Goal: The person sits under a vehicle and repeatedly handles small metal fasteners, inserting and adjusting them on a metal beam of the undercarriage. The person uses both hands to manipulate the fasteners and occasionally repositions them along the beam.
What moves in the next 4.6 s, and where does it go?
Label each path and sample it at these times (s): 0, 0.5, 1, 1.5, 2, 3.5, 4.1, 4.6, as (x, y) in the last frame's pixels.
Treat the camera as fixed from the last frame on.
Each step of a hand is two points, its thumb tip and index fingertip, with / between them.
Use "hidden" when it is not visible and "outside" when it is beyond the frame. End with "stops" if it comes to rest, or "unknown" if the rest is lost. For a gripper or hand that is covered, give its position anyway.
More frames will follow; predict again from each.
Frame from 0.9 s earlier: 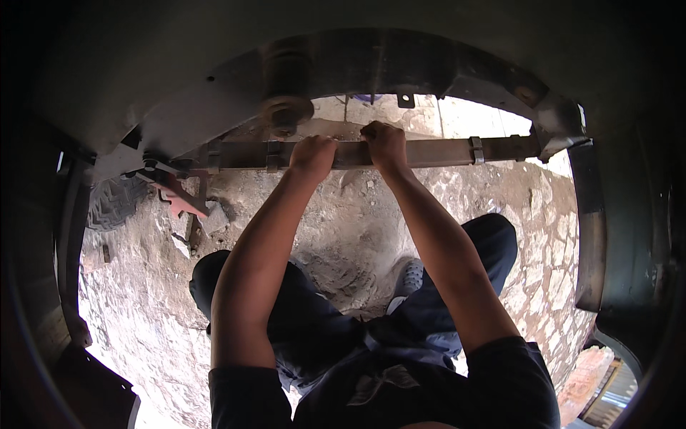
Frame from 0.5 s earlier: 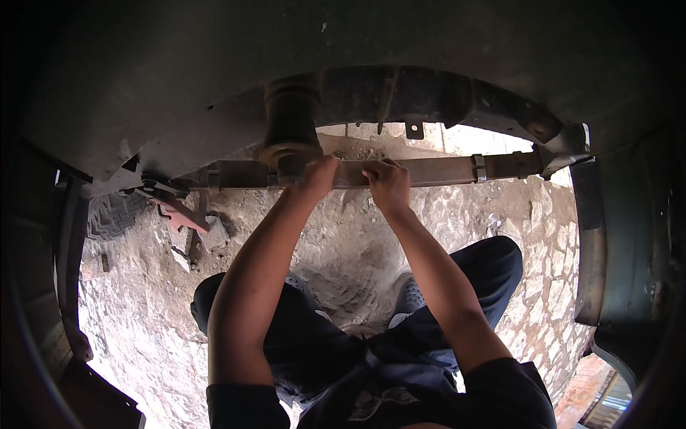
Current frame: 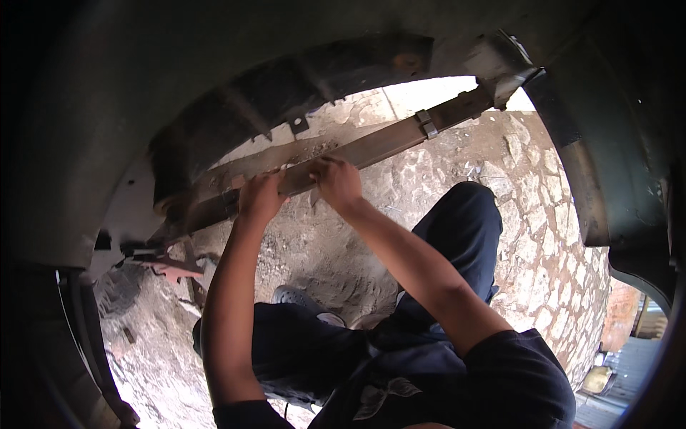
small dark metal fastener: (315, 173) (315, 175) (316, 173) (337, 220) (321, 203) (340, 230) (354, 242) (356, 232)
left hand: (285, 196)/(285, 171) (280, 186)/(286, 176) (283, 187)/(287, 178) (292, 193)/(287, 171) (311, 206)/(312, 199) (332, 230)/(333, 222) (342, 245)/(346, 238) (351, 234)/(356, 233)
right hand: (316, 169)/(313, 166) (314, 172)/(309, 171) (316, 173)/(315, 174) (337, 222)/(334, 214) (325, 205)/(325, 194) (350, 232)/(348, 224) (362, 247)/(357, 241) (359, 239)/(359, 226)

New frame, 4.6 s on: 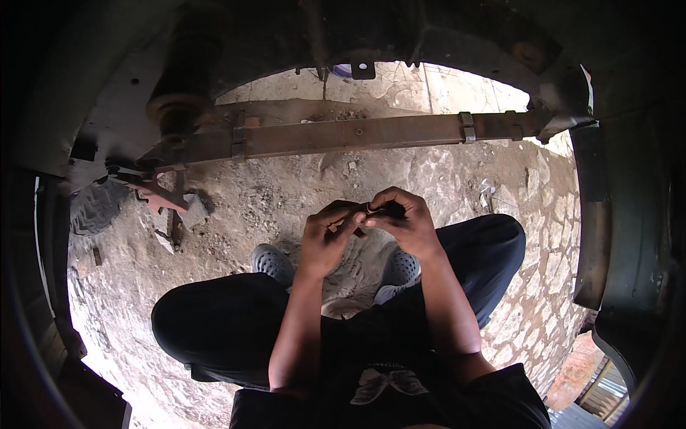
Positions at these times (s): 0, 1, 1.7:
small dark metal fastener: (367, 211) (346, 136) (345, 141)
left hand: (362, 213)/(367, 213) (317, 156)/(308, 127) (320, 155)/(308, 128)
right hand: (368, 221)/(371, 206) (350, 136)/(345, 135) (352, 140)/(345, 138)

